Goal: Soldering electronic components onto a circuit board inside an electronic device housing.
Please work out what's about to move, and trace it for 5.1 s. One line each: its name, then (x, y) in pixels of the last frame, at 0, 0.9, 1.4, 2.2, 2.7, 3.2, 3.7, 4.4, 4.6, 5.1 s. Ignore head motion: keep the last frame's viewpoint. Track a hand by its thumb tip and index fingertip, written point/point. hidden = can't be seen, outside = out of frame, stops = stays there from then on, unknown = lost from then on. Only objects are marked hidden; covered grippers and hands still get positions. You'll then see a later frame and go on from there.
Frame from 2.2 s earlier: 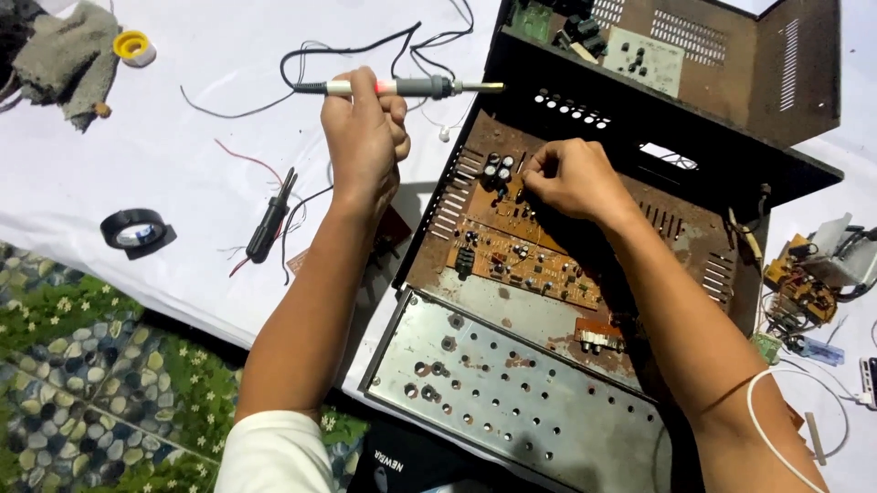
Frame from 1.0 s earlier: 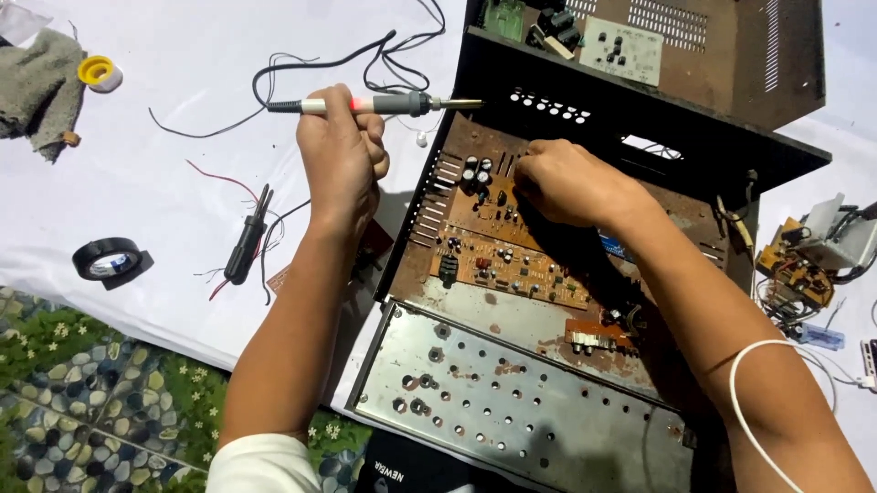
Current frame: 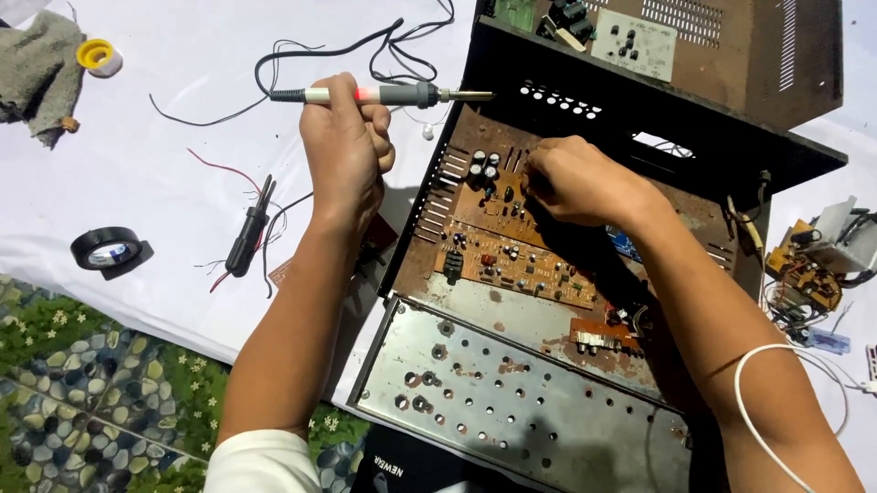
right hand: (538, 190)/(548, 195) (537, 196)/(546, 194) (543, 193)/(555, 194) (548, 193)/(554, 194) (549, 195)/(546, 203) (547, 190)/(543, 196) (533, 200)/(528, 195) (545, 193)/(551, 194) (549, 190)/(548, 188) (543, 193)/(540, 192)

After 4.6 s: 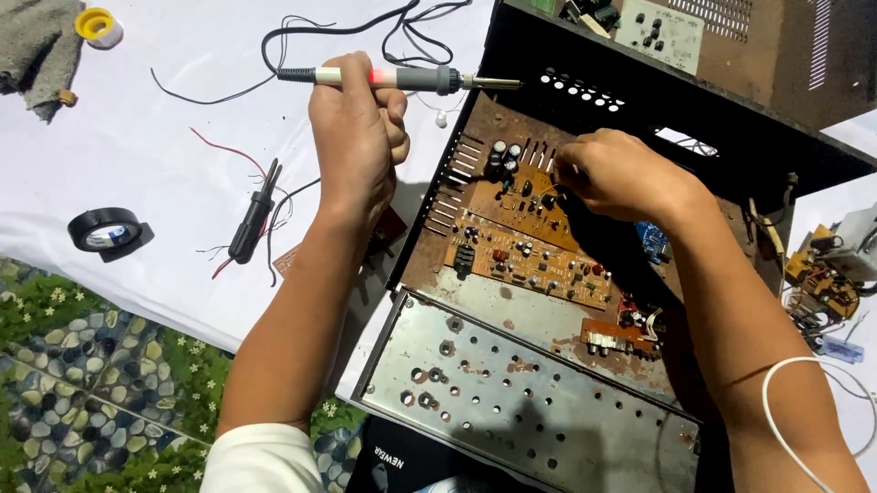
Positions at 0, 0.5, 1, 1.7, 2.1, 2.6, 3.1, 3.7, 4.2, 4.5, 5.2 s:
white and grey soldering iron: (395, 78) (397, 77) (398, 79) (400, 79) (421, 90) (521, 135) (634, 113) (641, 141) (645, 141) (638, 147) (643, 150)
left hand: (366, 59)/(368, 94) (368, 58)/(370, 94) (368, 59)/(372, 94) (369, 58)/(373, 84) (407, 61)/(417, 81) (550, 129)/(541, 139) (467, 102)/(447, 122) (463, 139)/(445, 150) (464, 138)/(448, 152) stops
right hand: (567, 184)/(566, 181) (560, 186)/(556, 185) (551, 189)/(550, 189) (561, 188)/(558, 195) (602, 144)/(605, 116) (544, 155)/(554, 127) (593, 140)/(609, 132) (603, 156)/(619, 145) (606, 158)/(623, 143) (599, 159)/(613, 148) (603, 165)/(612, 158)

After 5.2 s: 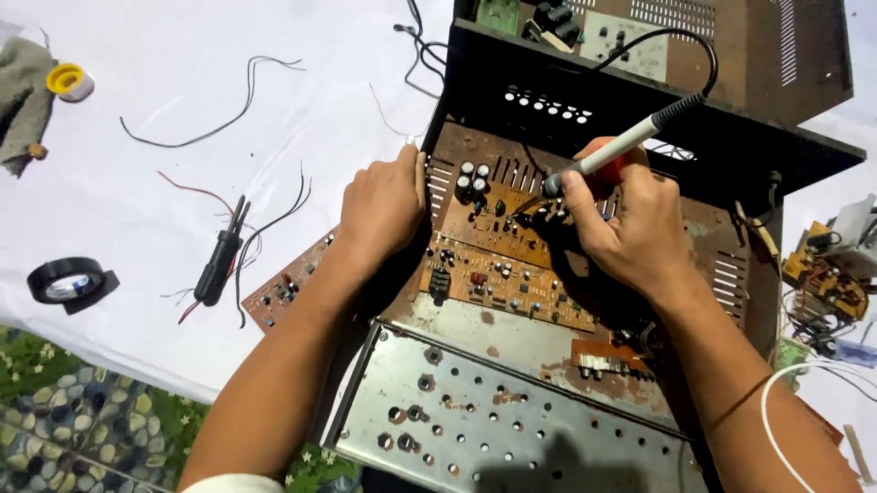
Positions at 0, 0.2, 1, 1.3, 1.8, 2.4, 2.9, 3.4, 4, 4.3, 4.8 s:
white and grey soldering iron: (603, 156) (599, 158) (578, 166) (527, 188) (517, 166) (460, 161) (463, 161) (460, 162) stops
left hand: (426, 163)/(414, 182) (425, 162)/(413, 182) (473, 148)/(448, 143) (579, 204)/(539, 189) (545, 152)/(519, 165) (499, 146)/(491, 182) (496, 148)/(490, 176) (494, 144)/(490, 172) (493, 148)/(483, 190) (492, 146)/(482, 189) (486, 147)/(475, 192)
right hand: (564, 174)/(574, 167) (550, 184)/(564, 174) (537, 192)/(545, 179) (546, 216)/(529, 199) (528, 213)/(520, 195) (555, 174)/(553, 149) (594, 167)/(593, 149) (563, 211)/(556, 195) (597, 210)/(583, 198) (611, 232)/(604, 225) (586, 224)/(577, 227)

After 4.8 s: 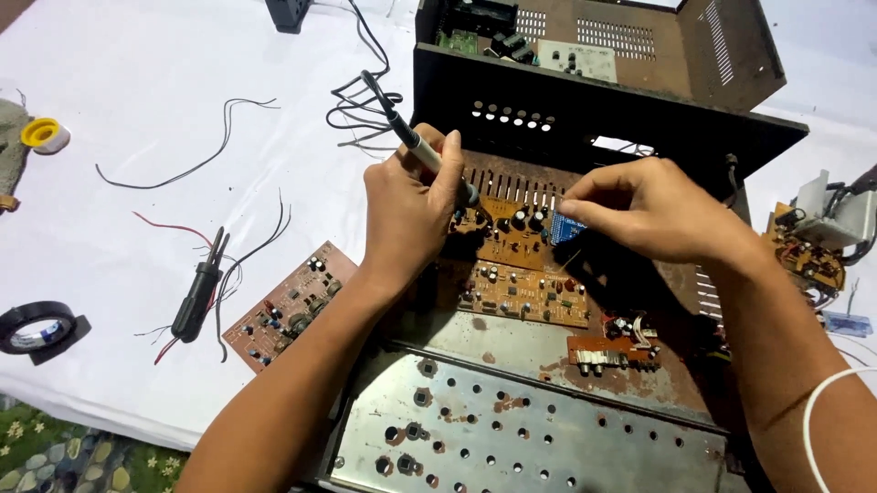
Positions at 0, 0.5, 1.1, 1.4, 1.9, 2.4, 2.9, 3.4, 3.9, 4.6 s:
thin yellow wire: (570, 257) (529, 250) (539, 246) (538, 247) (538, 242) (523, 243) (519, 241) (509, 240) (501, 234) (495, 231)
left hand: (456, 137)/(451, 184) (459, 139)/(462, 169) (454, 136)/(457, 168) (453, 137)/(457, 168) (454, 137)/(456, 169) (446, 139)/(452, 173) stops
right hand: (564, 212)/(556, 219) (536, 264)/(516, 252) (518, 293)/(505, 281) (517, 297)/(506, 292) (512, 302)/(499, 296) (514, 282)/(497, 275) (507, 288)/(494, 287) (502, 284)/(490, 283) (495, 278)/(494, 277) (488, 275)/(497, 277)

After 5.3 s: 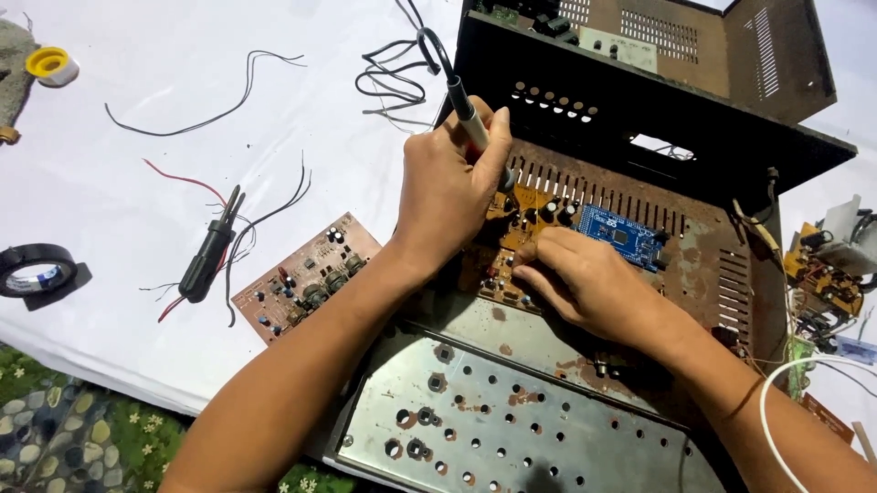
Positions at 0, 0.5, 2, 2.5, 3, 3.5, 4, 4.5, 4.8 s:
left hand: (504, 113)/(502, 153) (505, 114)/(501, 151) (509, 90)/(508, 135) (510, 93)/(510, 137) (501, 93)/(502, 138) (497, 96)/(499, 140) stops

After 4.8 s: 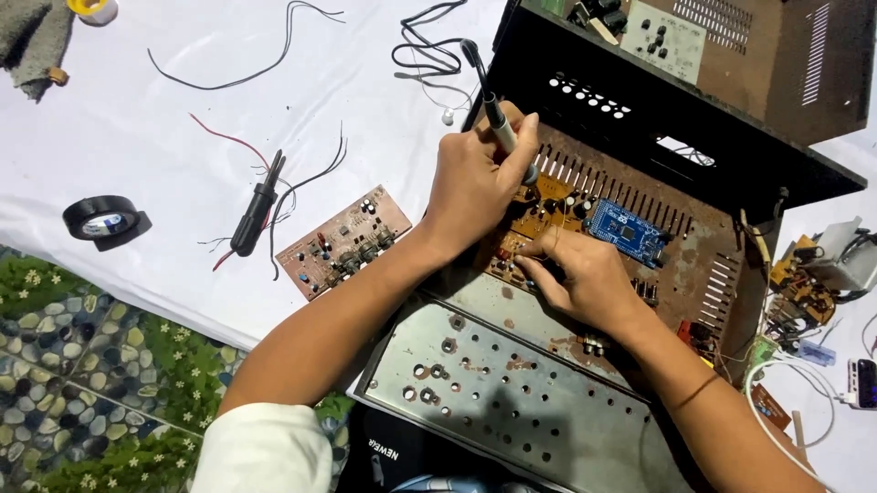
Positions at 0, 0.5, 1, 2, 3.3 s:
thin yellow wire: (562, 222) (565, 222) (569, 231) (575, 238) hidden
right hand: (523, 262)/(523, 257) (521, 261)/(520, 257) (528, 266)/(530, 266) (565, 285)/(570, 233) (598, 231)/(622, 166)

